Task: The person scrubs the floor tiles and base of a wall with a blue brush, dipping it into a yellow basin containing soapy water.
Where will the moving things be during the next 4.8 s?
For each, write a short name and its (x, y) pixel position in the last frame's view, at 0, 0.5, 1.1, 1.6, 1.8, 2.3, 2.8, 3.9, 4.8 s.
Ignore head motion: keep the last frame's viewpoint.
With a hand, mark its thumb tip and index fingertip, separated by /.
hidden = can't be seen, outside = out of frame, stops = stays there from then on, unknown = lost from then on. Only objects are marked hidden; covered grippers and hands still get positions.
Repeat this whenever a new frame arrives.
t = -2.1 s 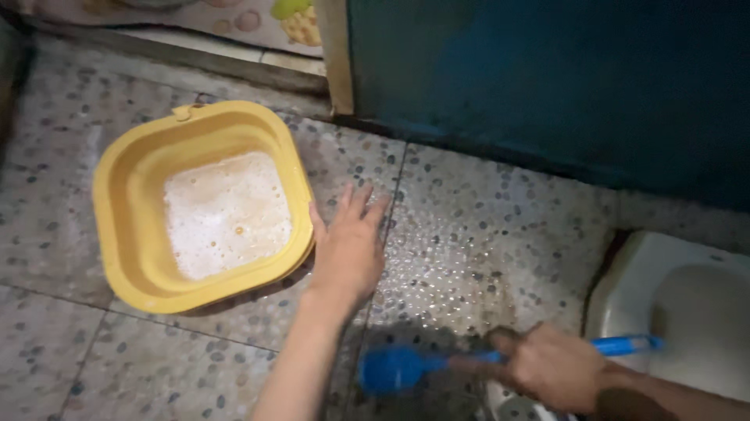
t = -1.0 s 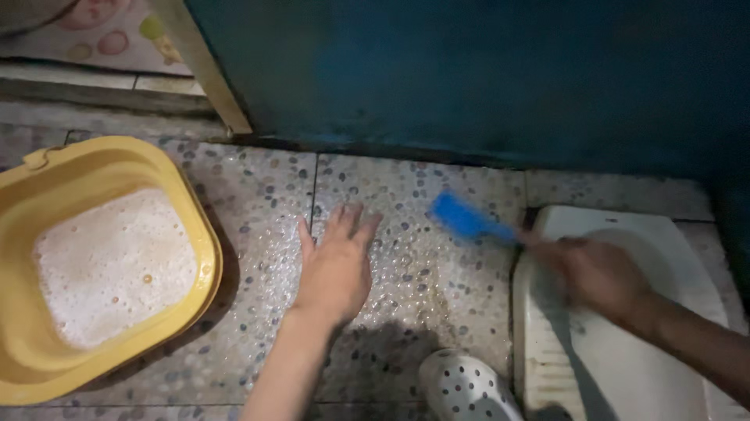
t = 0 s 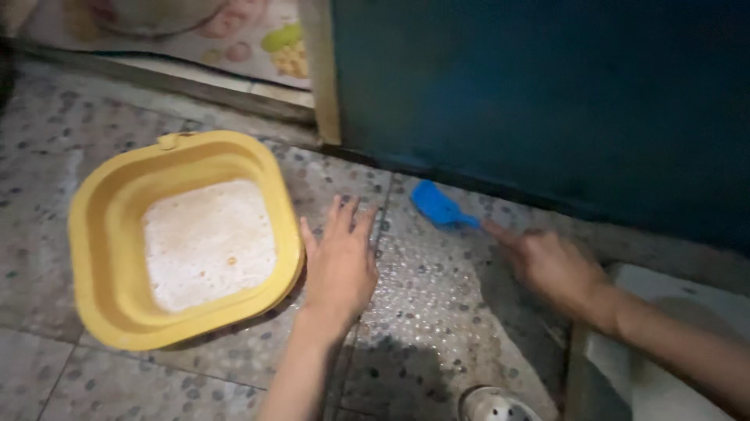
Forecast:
blue long-handled scrub brush: (480, 225) (426, 192) (234, 223) (270, 173) (321, 155) (313, 359) (322, 340) (233, 186) (360, 169)
yellow square plastic basin: (187, 240) (187, 240) (209, 228) (148, 243) (116, 250) (76, 255) stops
left hand: (363, 251)/(370, 205) (318, 243)/(285, 197) (318, 274)/(291, 257) (254, 294)/(230, 272) (224, 302)/(202, 278) (182, 311)/(160, 281) (183, 293)/(170, 241) (213, 275)/(164, 251) (232, 250)/(242, 234)
right hand: (511, 255)/(483, 218) (476, 221)/(436, 184) (247, 221)/(243, 220) (281, 175)/(265, 175) (331, 162)/(317, 146) (341, 358)/(292, 375) (361, 336)/(327, 340) (273, 210)/(208, 159) (382, 183)/(363, 165)

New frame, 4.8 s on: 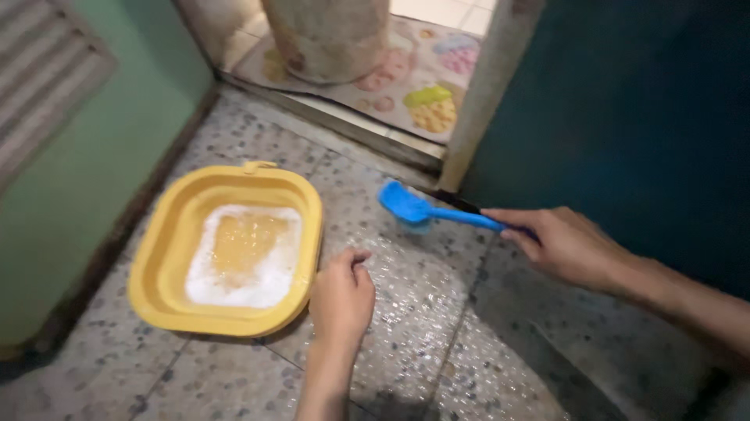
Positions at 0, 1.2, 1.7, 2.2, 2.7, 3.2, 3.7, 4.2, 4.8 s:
blue long-handled scrub brush: (480, 220) (359, 210) (325, 248) (544, 255) (488, 246) (592, 310) (579, 292) (538, 279) (529, 252)
left hand: (356, 265)/(363, 254) (303, 235)/(276, 229) (264, 252)/(247, 256) (420, 221)/(394, 217) (452, 230)/(426, 220) (479, 217)/(455, 206) (495, 218)/(469, 206) (495, 214)/(469, 206) (442, 185)/(418, 188)
right hand: (501, 236)/(481, 216) (384, 241)/(356, 203) (341, 257)/(323, 244) (578, 288)/(550, 250) (518, 280)/(494, 244) (624, 356)/(606, 332) (612, 335)/(591, 300) (563, 312)/(545, 283) (566, 294)/(537, 251)

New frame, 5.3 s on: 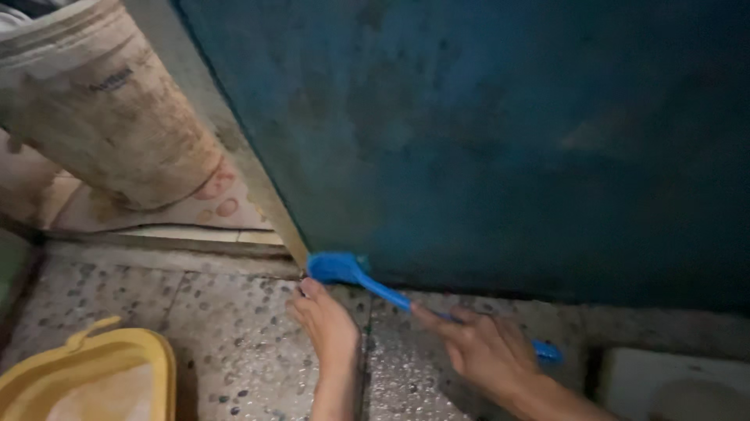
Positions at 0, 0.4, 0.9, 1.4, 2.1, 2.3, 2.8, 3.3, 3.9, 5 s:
blue long-handled scrub brush: (405, 304) (457, 313) (505, 328) (645, 359) (578, 331) (519, 313) (428, 289) (379, 323) (348, 392) (291, 325)
yellow square plastic basin: (84, 386) (84, 386) (84, 386) (84, 386) (84, 386) (84, 386) (84, 386) (84, 386) outside outside
left hand: (306, 283)/(297, 290) (349, 276)/(343, 280) (376, 272)/(389, 273) (417, 278)/(418, 283) (344, 290)/(355, 291) (341, 300)/(349, 301) (262, 322)/(254, 327) (237, 349)/(210, 352) (201, 392)/(182, 365) outside
right hand: (456, 342)/(415, 302) (507, 354)/(467, 313) (549, 358)/(516, 330) (688, 392)/(664, 365) (585, 332)/(571, 327) (533, 319)/(522, 310) (436, 292)/(429, 287) (393, 349)/(387, 337) (357, 398)/(378, 388) (296, 341)/(323, 342)

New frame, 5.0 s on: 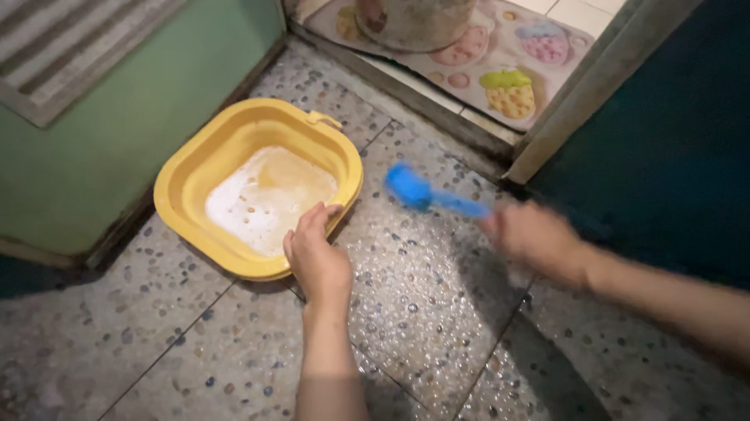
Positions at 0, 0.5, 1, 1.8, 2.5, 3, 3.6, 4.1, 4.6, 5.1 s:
blue long-handled scrub brush: (480, 210) (459, 250) (467, 286) (344, 170) (443, 193) (497, 355) (552, 242) (567, 288) (542, 401) (596, 368)
left hand: (327, 247)/(336, 211) (327, 247)/(342, 214) (337, 241)/(351, 209) (295, 219)/(269, 201) (316, 211)/(314, 199) (389, 220)/(392, 210) (413, 233)/(418, 222) (446, 254)/(453, 242) (468, 260)/(473, 249) (482, 262)/(489, 249)
right hand: (483, 225)/(497, 243) (463, 257)/(482, 275) (475, 293)/(492, 291) (362, 190)/(355, 178) (454, 199)/(447, 214) (519, 352)/(507, 329) (550, 274)/(564, 284) (591, 309)/(596, 321) (572, 400)/(577, 396) (618, 386)/(625, 395)

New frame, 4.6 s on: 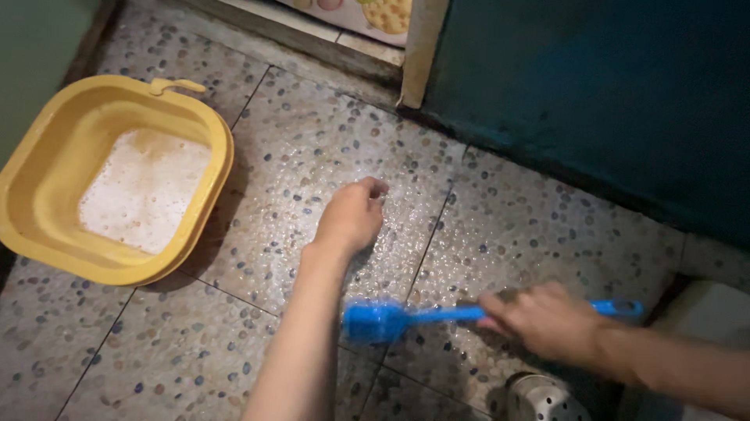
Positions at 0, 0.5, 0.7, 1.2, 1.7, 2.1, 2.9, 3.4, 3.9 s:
blue long-handled scrub brush: (469, 313) (511, 272) (517, 263) (482, 328) (466, 341) (448, 319) (362, 183) (324, 226) (336, 247)
left hand: (376, 201)/(382, 188) (390, 199)/(397, 183) (392, 196)/(400, 180) (393, 199)/(401, 184) (381, 194)/(389, 180) (358, 199)/(367, 182) (239, 194)/(245, 176) (197, 212)/(201, 194) (228, 210)/(235, 193)
right hand: (492, 307)/(500, 300) (529, 284)/(540, 289) (541, 292)/(542, 287) (501, 323)/(513, 318) (487, 335)/(488, 319) (465, 313)/(473, 295) (376, 191)/(390, 188) (340, 236)/(351, 233) (353, 259)/(362, 250)

